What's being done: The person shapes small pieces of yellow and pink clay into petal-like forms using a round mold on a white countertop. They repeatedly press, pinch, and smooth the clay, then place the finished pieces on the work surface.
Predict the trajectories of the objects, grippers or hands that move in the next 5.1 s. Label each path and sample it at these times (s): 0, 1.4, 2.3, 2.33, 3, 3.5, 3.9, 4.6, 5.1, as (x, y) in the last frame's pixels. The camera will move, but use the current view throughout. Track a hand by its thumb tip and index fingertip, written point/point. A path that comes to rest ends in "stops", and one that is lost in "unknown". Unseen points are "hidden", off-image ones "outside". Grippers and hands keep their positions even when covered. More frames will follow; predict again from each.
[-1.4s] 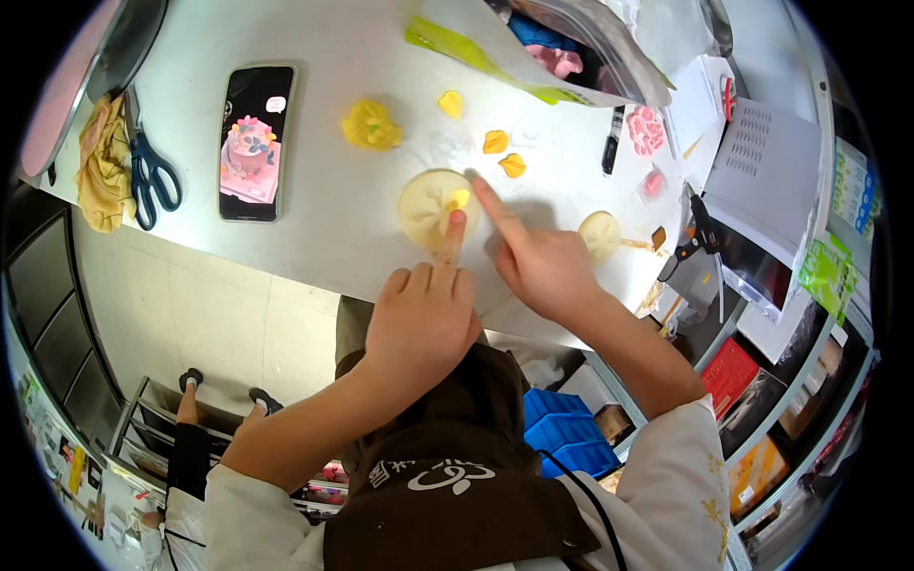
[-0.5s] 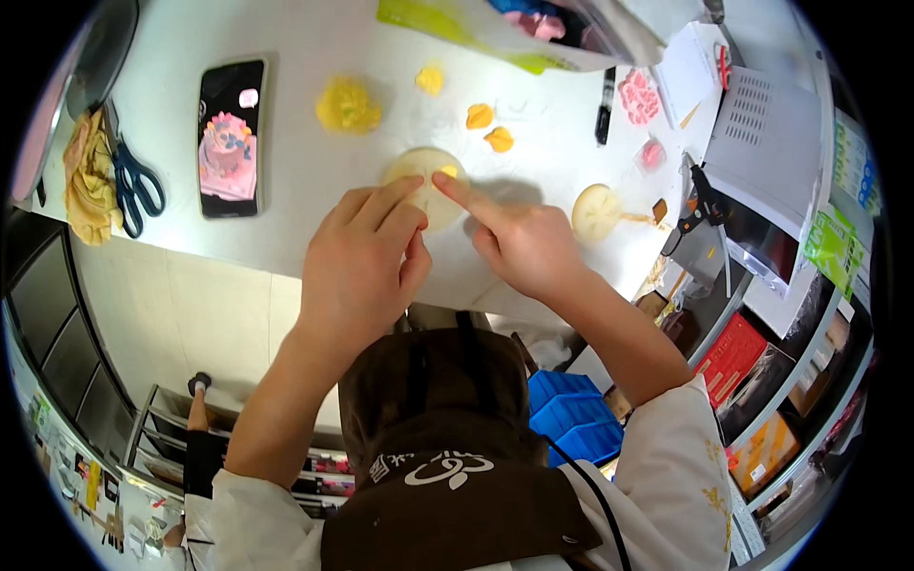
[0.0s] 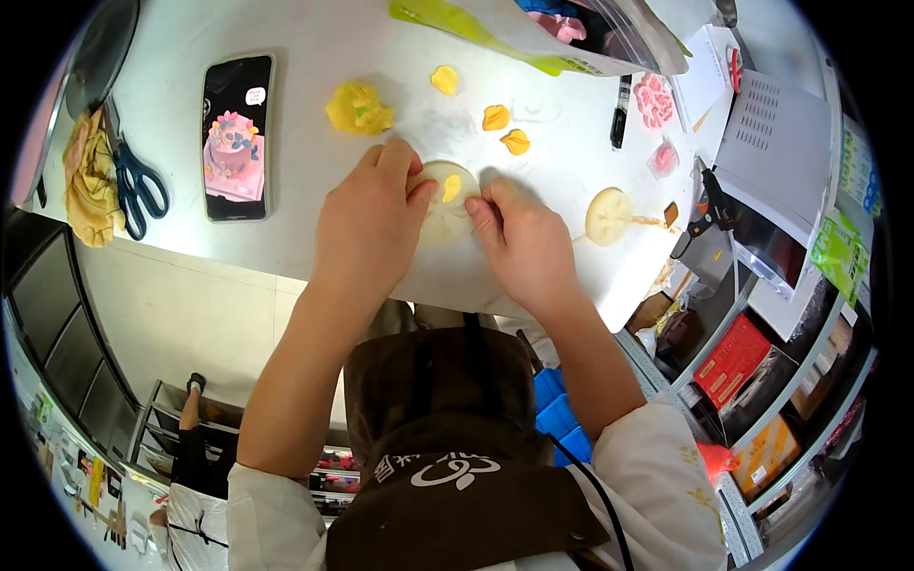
large round cream silicone mold: (443, 203) (444, 206) (434, 200) (435, 200) (437, 199) (435, 200) (431, 216) (441, 230) (440, 248)
yellow clay petal: (451, 187) (446, 185) (444, 190) (444, 190) (445, 187) (447, 184) (432, 207) (433, 239) (427, 249)
left hand: (427, 185)/(404, 175) (441, 194)/(413, 166) (429, 266)/(431, 255) (429, 267)/(430, 256) (424, 272)/(422, 261) (442, 270)/(438, 264) (430, 261)/(411, 202) (436, 263)/(417, 194) (449, 276)/(427, 204)
right hand: (468, 203)/(486, 204) (483, 228)/(458, 163) (464, 233)/(449, 168) (464, 236)/(449, 172) (464, 242)/(447, 184) (476, 203)/(471, 161) (449, 234)/(452, 180) (451, 260)/(433, 231) (453, 268)/(435, 234)

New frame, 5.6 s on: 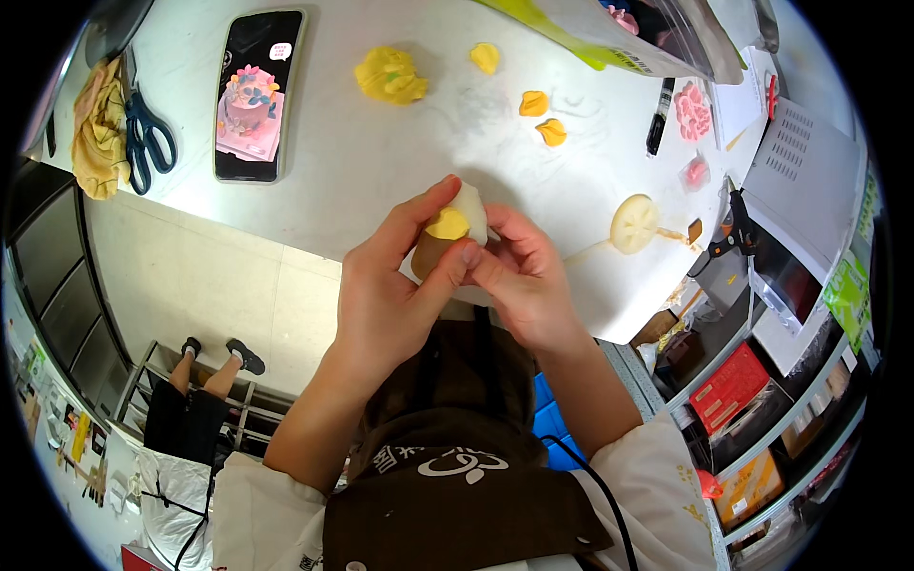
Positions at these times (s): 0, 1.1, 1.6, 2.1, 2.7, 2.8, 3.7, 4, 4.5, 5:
large round cream silicone mold: (460, 226) (462, 200) stops
yellow clay petal: (447, 224) (447, 227) (514, 77) (515, 69) stops
yellow clay lump: (390, 76) (390, 76) (390, 76) (390, 76) (390, 76) (390, 76) (508, 258) (521, 261) (571, 283) (603, 158)
left hand: (470, 246)/(447, 181) (421, 218)/(453, 219) (360, 188)/(389, 188) (384, 211)/(380, 227) (394, 214)/(385, 227) (397, 213)/(387, 226) (437, 255)/(415, 256) (434, 263)/(408, 264) (423, 265)/(403, 266) (415, 260)/(396, 263)
right hand: (466, 250)/(450, 213) (458, 234)/(456, 207) (527, 76)/(525, 69) (556, 149)/(574, 108) (543, 153)/(556, 116) (542, 150)/(555, 110) (544, 206)/(495, 214) (552, 219)/(543, 209) (622, 235)/(561, 272) (646, 181)/(657, 145)

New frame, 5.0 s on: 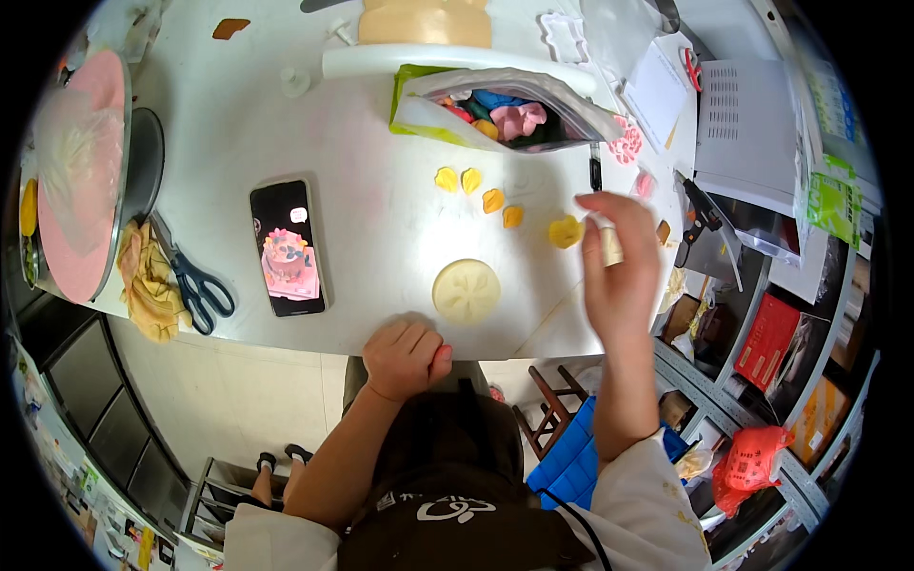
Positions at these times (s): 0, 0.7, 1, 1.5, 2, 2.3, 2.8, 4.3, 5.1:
pink clay lump: (517, 120) (521, 108) (523, 104) (436, 345) (428, 354) (428, 336) (426, 349) hidden (398, 314)
left hand: (443, 338)/(429, 344) (457, 331)/(438, 343) (458, 331)/(438, 342) (395, 308)/(452, 275) (397, 311)/(439, 299) (387, 297)/(443, 297) (371, 265)/(409, 332) (463, 340)/(460, 306) (381, 300)/(410, 338)
right hand: (588, 227)/(585, 200) (550, 106)/(538, 103) (558, 106)/(549, 93) (478, 341)/(461, 325) (436, 360)/(416, 335) (438, 341)/(426, 324) (461, 365)/(446, 316) (499, 318)/(429, 288) (553, 239)/(548, 223)

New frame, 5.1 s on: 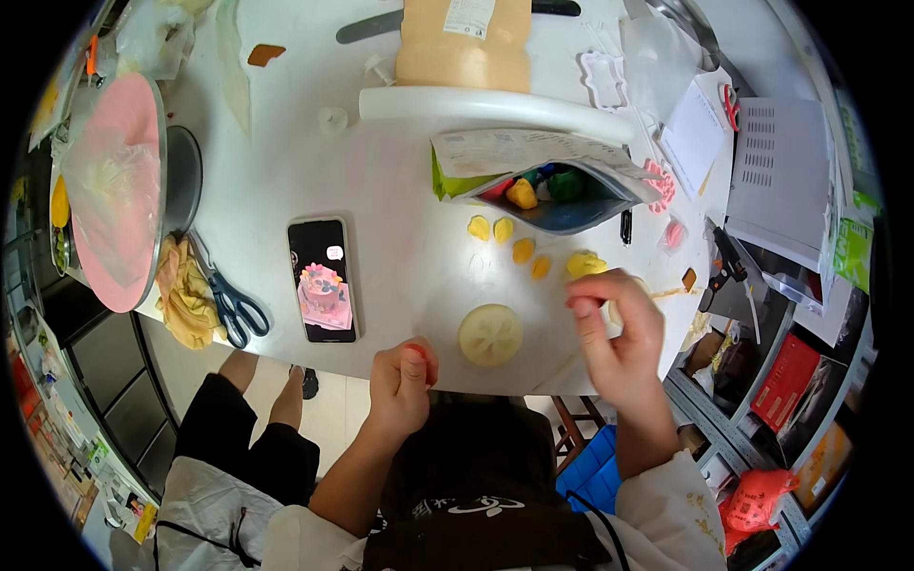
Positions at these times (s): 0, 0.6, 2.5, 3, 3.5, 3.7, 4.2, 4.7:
large round cream silicone mold: (490, 335) (490, 335) (490, 335) (490, 335) (501, 329) (486, 322) (447, 322) (447, 322)
pink clay lump: (423, 357) hidden hidden hidden (425, 261) stops
small pink clay piece: hidden hidden (570, 356) (558, 350) (536, 332) (544, 329) (477, 353) (460, 369)
left hand: (408, 344)/(432, 376) (482, 368)/(491, 346) (472, 344)/(478, 333) (478, 285)/(475, 277) (500, 360)/(509, 312) (481, 354)/(507, 314) (477, 373)/(470, 350) (462, 376)/(456, 374)
right hand: (573, 303)/(570, 288) (472, 397)/(477, 364) (581, 357)/(566, 363) (552, 349)/(541, 345) (543, 336)/(535, 325) (547, 332)/(539, 323) (483, 364)/(480, 355) (468, 382)/(458, 361)

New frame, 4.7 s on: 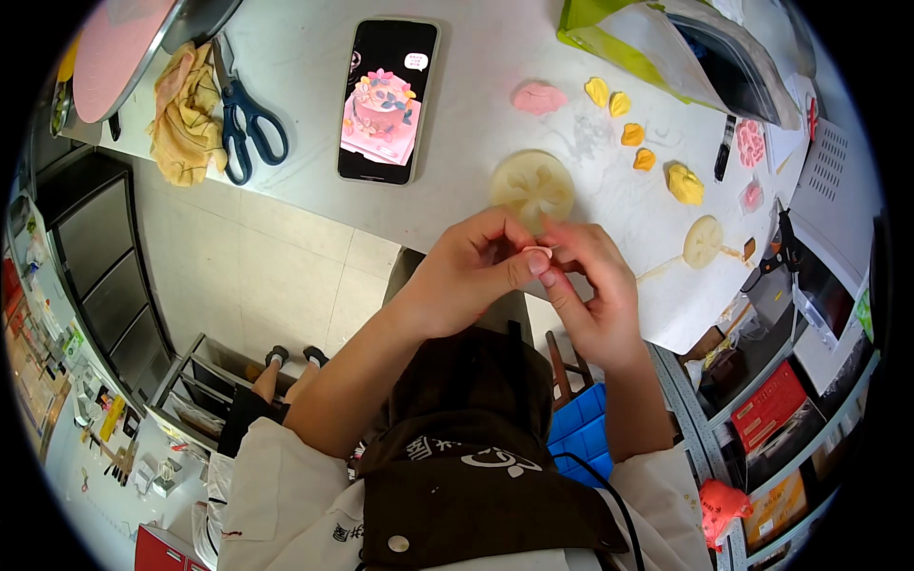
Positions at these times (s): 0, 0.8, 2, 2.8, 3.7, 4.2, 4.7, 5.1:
small pink clay piece: (538, 251) (557, 255) (541, 242) (541, 241) (570, 206) (545, 204) (545, 198) (556, 198)
left hand: (543, 258)/(530, 257) (538, 251)/(542, 246) (533, 235)/(535, 242) (540, 243)/(540, 243) (516, 234)/(516, 225) (512, 248)/(527, 232) (516, 256)/(531, 243) (513, 271)/(516, 266)
right hand: (541, 272)/(539, 240) (546, 262)/(548, 241) (541, 252)/(541, 229) (546, 262)/(542, 232) (573, 220)/(579, 204) (557, 215)/(562, 203) (556, 201)/(566, 198) (569, 210)/(569, 191)

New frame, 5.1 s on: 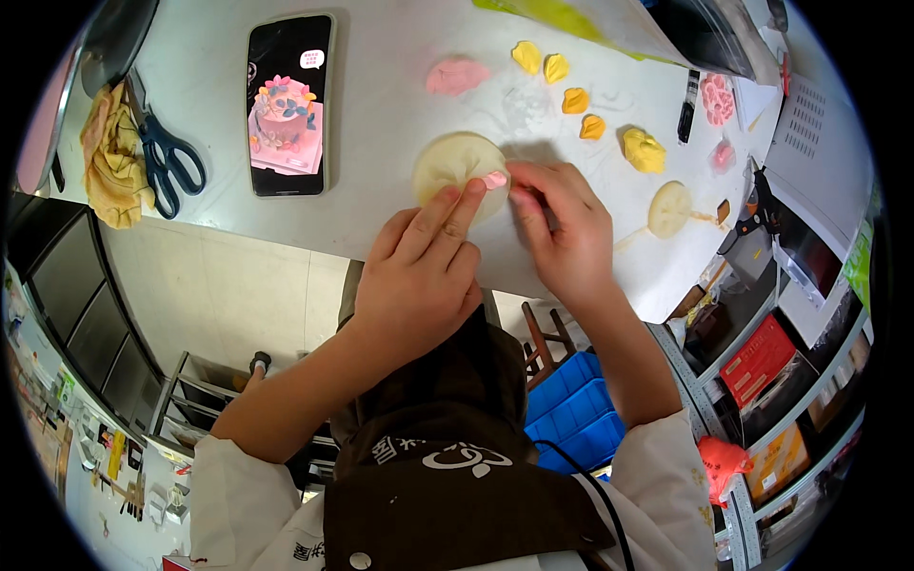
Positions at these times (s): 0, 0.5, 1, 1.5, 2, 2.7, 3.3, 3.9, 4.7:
small pink clay piece: (494, 180) (486, 181) (476, 182) (481, 174) stops
right hand: (510, 192)/(507, 172) (519, 239)/(498, 186) (518, 243)/(491, 176) (525, 248)/(496, 177) (515, 244)/(491, 167) (526, 235)/(498, 171) (532, 225)/(500, 166) (530, 226)/(497, 165) (514, 236)/(475, 177)

